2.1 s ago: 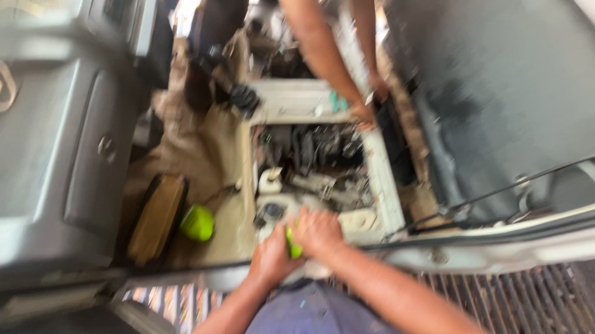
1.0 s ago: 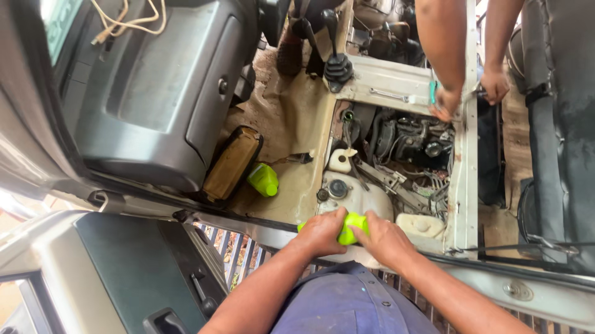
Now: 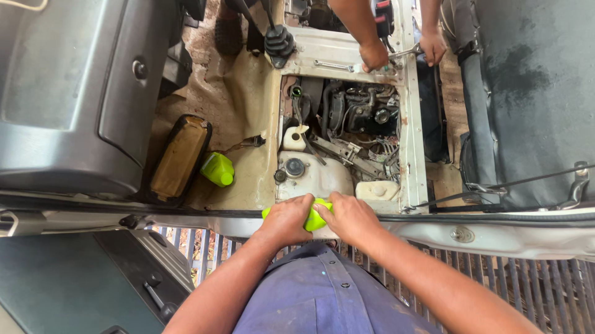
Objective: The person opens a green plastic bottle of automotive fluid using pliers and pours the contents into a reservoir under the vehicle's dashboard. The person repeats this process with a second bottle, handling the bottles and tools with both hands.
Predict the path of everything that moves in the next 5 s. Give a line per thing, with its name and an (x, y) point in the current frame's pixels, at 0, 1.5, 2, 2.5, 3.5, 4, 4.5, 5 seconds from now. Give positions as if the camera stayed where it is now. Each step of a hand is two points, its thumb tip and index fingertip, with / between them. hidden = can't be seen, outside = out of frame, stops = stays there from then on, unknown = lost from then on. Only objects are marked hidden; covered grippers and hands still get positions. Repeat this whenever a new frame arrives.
green plastic coolant bottle: (302, 214) (290, 207) (282, 205) (291, 204) (301, 195) (306, 160) (281, 177) (284, 181)
green bottle cap: (326, 208) outside stops
teal-handled pliers: (378, 61) (378, 61) (378, 61) (378, 61) (378, 61) (378, 61) (378, 61) (384, 29)
white round cap liner: hidden (295, 200) (285, 198) (347, 212) hidden hidden hidden hidden
left hand: (308, 231)/(307, 206) (299, 226)/(287, 187) (294, 220)/(284, 185) (296, 220)/(285, 185) (297, 202)/(294, 197) (302, 173)/(293, 170) (279, 188)/(273, 173) unknown
right hand: (319, 211)/(334, 203) (266, 189)/(259, 170) (288, 207)/(276, 194) (348, 214)/(351, 207) (294, 213)/(291, 179) (325, 163)/(332, 138) (368, 54)/(377, 51) (385, 58)/(390, 59)

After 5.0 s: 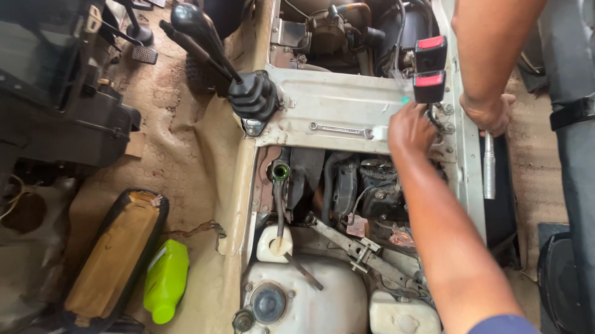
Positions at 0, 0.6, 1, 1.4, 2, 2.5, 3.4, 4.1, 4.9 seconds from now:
teal-handled pliers: (404, 97) (399, 307) outside (310, 309) (284, 310) (281, 329) outside hidden hidden
right hand: (403, 115)/(410, 115) outside outside outside outside outside outside unknown

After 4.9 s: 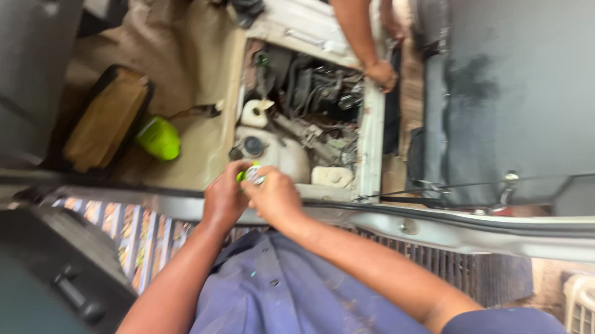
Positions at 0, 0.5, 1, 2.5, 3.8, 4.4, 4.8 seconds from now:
green plastic coolant bottle: (248, 175) (240, 184) (250, 177) (263, 195) (358, 118) (332, 70) (320, 61)
left hand: (250, 188)/(246, 164) (254, 189)/(241, 165) (256, 188)/(250, 164) (268, 206)/(266, 179) (373, 125)/(362, 113) (243, 64)/(224, 75) (240, 68)/(229, 83)
right hand: (244, 183)/(253, 178) (244, 174)/(247, 179) (255, 189)/(257, 182) (292, 213)/(292, 212) (354, 127)/(347, 120) (316, 91)/(355, 56) (311, 81)/(338, 42)

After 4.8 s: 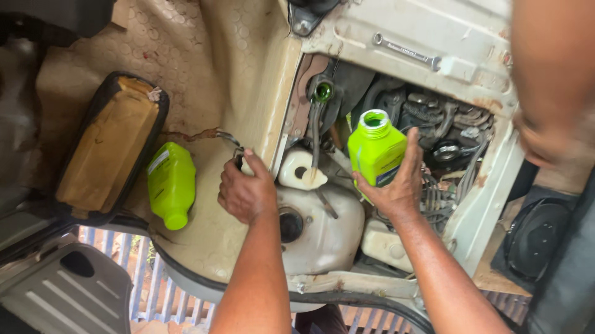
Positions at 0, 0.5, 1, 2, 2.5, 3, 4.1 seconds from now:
green plastic coolant bottle: (377, 151) (363, 137) (357, 135) (360, 133) (363, 137) (347, 134) (376, 134)
left hand: (249, 152)/(235, 163) (249, 154)/(237, 161) (251, 156)/(238, 162) (253, 157)/(240, 164) (257, 159)/(244, 166) (389, 141)/(376, 130) (453, 142)/(456, 130)
right hand: (356, 176)/(417, 131) (350, 163)/(393, 109) (350, 163)/(384, 106) (352, 163)/(385, 102) (354, 166)/(389, 103) (341, 179)/(379, 115) (380, 148)/(390, 118)

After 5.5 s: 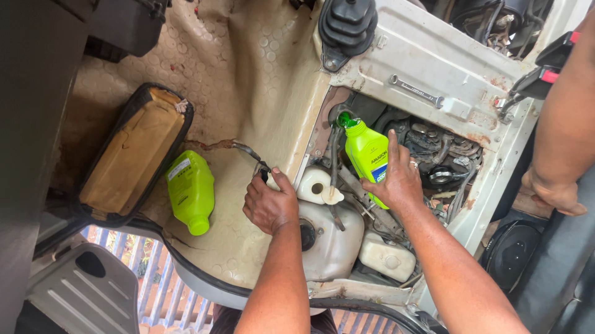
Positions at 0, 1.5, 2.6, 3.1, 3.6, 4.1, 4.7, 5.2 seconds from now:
left hand: (275, 171)/(260, 175) (273, 175)/(259, 179) (274, 175)/(259, 180) (274, 172)/(257, 176) (273, 171)/(257, 173) (274, 173)/(257, 173) (273, 166)/(255, 168) (329, 138)/(330, 105)

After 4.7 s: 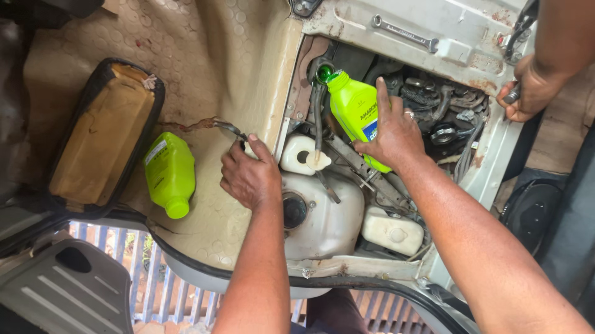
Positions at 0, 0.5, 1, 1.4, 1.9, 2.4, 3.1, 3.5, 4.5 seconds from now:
green plastic coolant bottle: (359, 115) (360, 113) (363, 109) (363, 108) (363, 108) (363, 108) (362, 105) (363, 105) (361, 101)
left hand: (255, 140)/(238, 146) (310, 99)/(306, 59) (301, 85)/(298, 71) (301, 84)/(299, 71) (300, 83)/(296, 75) (302, 85)/(298, 72) (301, 82)/(296, 70) (300, 82)/(295, 69) (363, 88)/(351, 94)
right hand: (358, 149)/(383, 79) (360, 146)/(386, 72) (360, 143)/(386, 69) (361, 143)/(387, 67) (362, 143)/(386, 65) (363, 143)/(386, 66) (362, 140)/(386, 62) stops

